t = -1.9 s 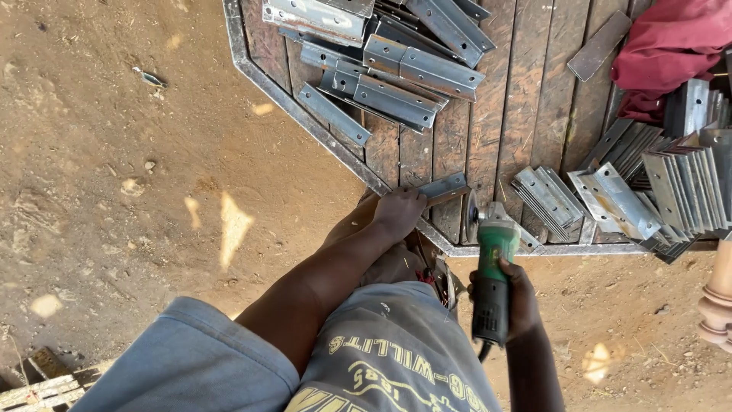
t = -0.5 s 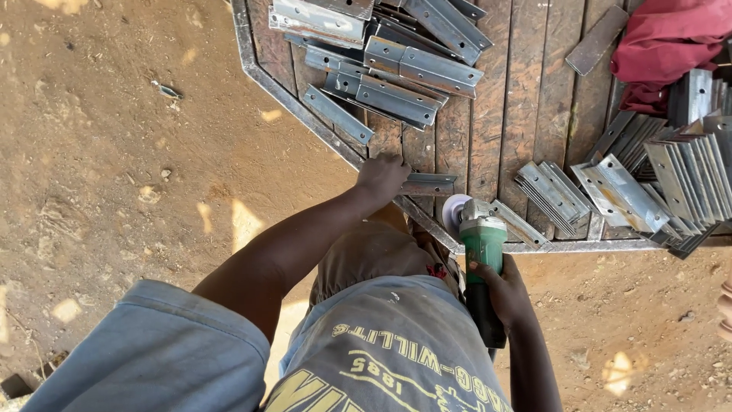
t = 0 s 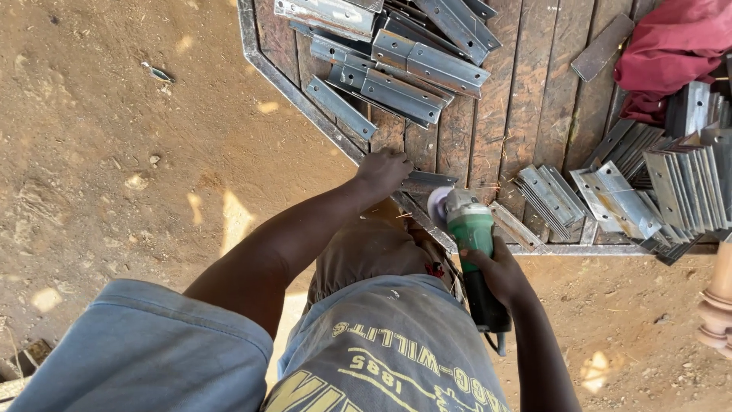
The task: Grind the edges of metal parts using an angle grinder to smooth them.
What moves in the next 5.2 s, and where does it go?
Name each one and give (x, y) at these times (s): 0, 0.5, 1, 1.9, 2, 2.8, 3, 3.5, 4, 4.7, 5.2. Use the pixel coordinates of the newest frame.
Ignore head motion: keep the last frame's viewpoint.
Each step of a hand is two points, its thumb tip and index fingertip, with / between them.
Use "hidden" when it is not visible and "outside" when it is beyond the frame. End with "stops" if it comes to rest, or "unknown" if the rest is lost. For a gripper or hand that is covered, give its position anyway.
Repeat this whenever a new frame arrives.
green angle grinder: (476, 245) (473, 243) (511, 270) (533, 299) (536, 300) (486, 235) (479, 230) (478, 227) (511, 243) (524, 267) (506, 258)
steel angle bracket with holes: (423, 182) (426, 182) (428, 172) (431, 170) (432, 166) (424, 158) (424, 156) (425, 155) (412, 174) (443, 195) (445, 207)
left hand: (401, 174)/(404, 169) (402, 173)/(410, 165) (404, 165)/(404, 138) (410, 166)/(399, 178) (419, 165)/(414, 188) (413, 148)/(409, 152) (420, 152)/(414, 156) (421, 150)/(414, 152) (415, 180)/(406, 188) (419, 202)/(420, 200) (431, 219)/(428, 216)
right hand: (460, 250)/(475, 251) (455, 252)/(478, 251) (497, 277)/(509, 277) (512, 307)/(527, 304) (511, 308)/(525, 305) (471, 256)/(501, 234) (467, 253)/(494, 228) (469, 249)/(495, 223) (493, 266)/(525, 240) (506, 283)/(529, 269) (487, 268)/(499, 255)

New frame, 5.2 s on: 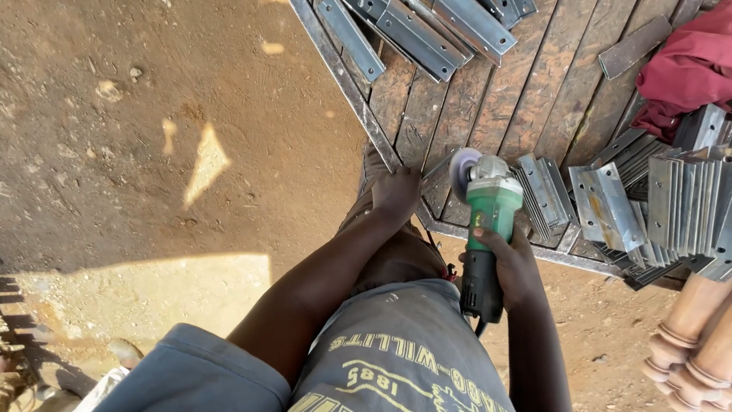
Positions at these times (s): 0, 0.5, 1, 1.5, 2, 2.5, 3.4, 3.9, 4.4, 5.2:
green angle grinder: (488, 224) (470, 212) (474, 198) (488, 222) (485, 215) (487, 216) (477, 203) (517, 257) (502, 266) (484, 271)
steel angle bracket with holes: (433, 175) (428, 179) (431, 177) (438, 170) (436, 174) (437, 165) (430, 175) (439, 168) (419, 154) (421, 180)
left hand: (415, 184)/(413, 182) (410, 186)/(412, 183) (410, 184)/(413, 182) (413, 187)/(415, 181) (411, 184)/(414, 181) (412, 184)/(414, 182) (412, 182)/(415, 181) (425, 180)/(413, 178) (395, 173)/(405, 178) (414, 204)/(396, 212)
right hand: (467, 228)/(481, 224) (444, 210)/(463, 208) (454, 195)/(468, 197) (481, 225)/(472, 230) (493, 212)/(465, 212) (500, 220)/(463, 216) (456, 198)/(481, 197) (519, 255)/(509, 257) (501, 265)/(496, 267) (482, 268)/(480, 268)

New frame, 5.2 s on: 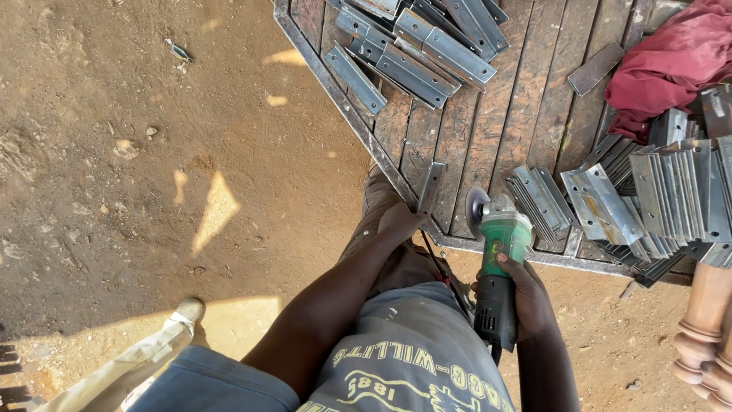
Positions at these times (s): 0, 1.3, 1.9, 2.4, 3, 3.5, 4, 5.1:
green angle grinder: (500, 261) (478, 231) (512, 269) (485, 254) (480, 253) (480, 250) (522, 273) (510, 262)
steel angle bracket with holes: (429, 192) (412, 191) (418, 197) (409, 195) (413, 196) (413, 196) (393, 168) (431, 180)
left hand: (425, 216)/(409, 223) (386, 196)/(390, 191) (402, 211)/(389, 181) (391, 210)/(381, 195) (392, 209)/(383, 191) (395, 211)/(384, 195) (405, 180)/(397, 192) (399, 184)/(403, 179)
right hand: (499, 257)/(496, 260) (461, 228)/(480, 231) (501, 272)/(509, 267) (470, 255)/(485, 256) (462, 257)/(487, 253) (460, 251)/(472, 249) (515, 277)/(518, 266) (504, 263)/(504, 262)

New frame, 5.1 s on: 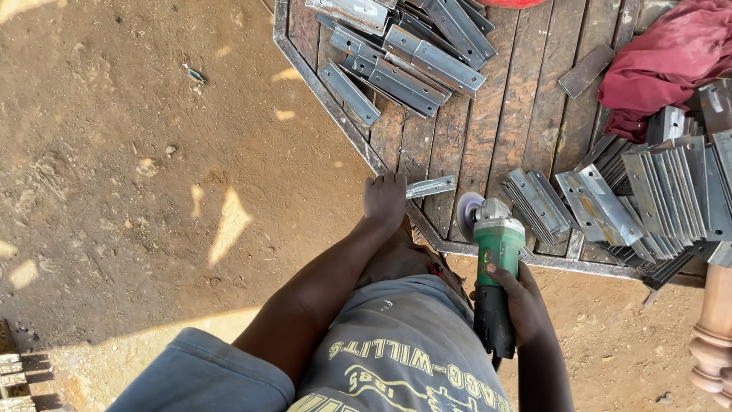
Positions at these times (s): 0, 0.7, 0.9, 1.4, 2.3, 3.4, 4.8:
green angle grinder: (496, 265) (496, 260) (489, 246) (472, 227) (470, 222) (476, 219) (484, 221)
left hand: (394, 193)/(398, 187) (414, 217)/(422, 197) (418, 213)/(413, 210) stops
right hand: (490, 266)/(492, 265) (489, 261)/(493, 258) (472, 245)/(480, 245) (459, 225)/(467, 224) (452, 213)/(469, 210) (472, 217)/(476, 218) (448, 216)/(480, 213)

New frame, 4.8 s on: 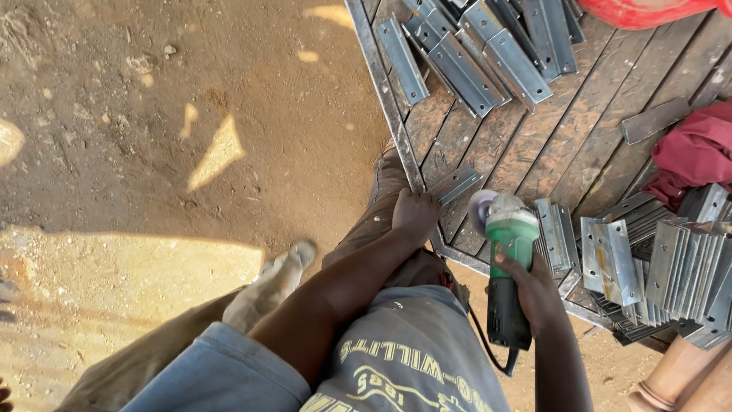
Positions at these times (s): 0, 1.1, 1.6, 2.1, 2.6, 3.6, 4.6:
green angle grinder: (510, 259) (538, 229) (510, 249) (519, 268) (519, 291) (478, 261) (488, 285)
steel angle bracket with holes: (454, 187) (459, 187) (456, 187) (456, 189) (463, 203) (425, 190) (425, 194)
left hand: (430, 208)/(427, 212) (433, 212)/(437, 215) (438, 211)/(434, 210) (438, 219)/(435, 204) (443, 216)/(441, 199) (406, 181)/(406, 181) (408, 188)/(408, 185)
right hand: (478, 245)/(505, 245) (518, 226)/(532, 221) (523, 252)/(492, 249) (530, 274)/(506, 261) (528, 290)/(503, 285) (461, 256)/(474, 261) (469, 283)/(492, 284)

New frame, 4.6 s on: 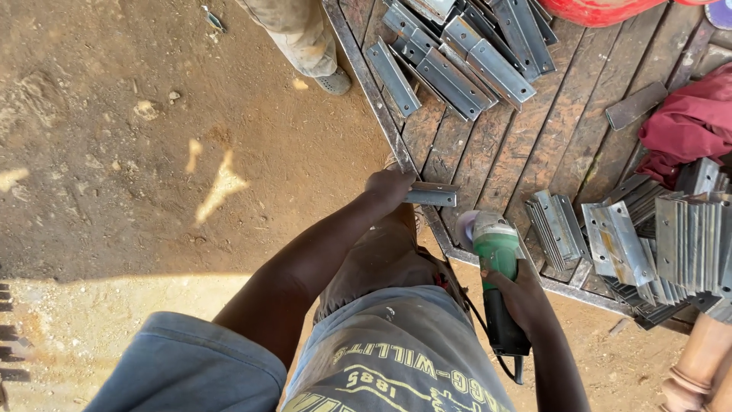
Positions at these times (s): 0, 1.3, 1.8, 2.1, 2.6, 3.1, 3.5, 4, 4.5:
green angle grinder: (499, 272) (500, 256) (478, 239) (476, 235) (473, 237) (469, 234) (467, 233) (491, 235) (489, 219)
steel angle bracket with holes: (427, 195) (444, 203) (436, 213) (434, 212) (433, 213) (432, 213) (433, 214) (445, 204) (443, 208)
left hand: (410, 190)/(410, 188) (434, 216)/(418, 227) (434, 219)/(421, 227) (427, 223)/(419, 227) stops
right hand: (480, 271)/(503, 272) (488, 254)/(494, 251) (463, 236)/(474, 234) (461, 232)/(471, 232) (459, 231)/(473, 228) (446, 224)/(478, 224) (446, 225)/(477, 222) (472, 223)/(506, 225) (478, 216)/(488, 215)

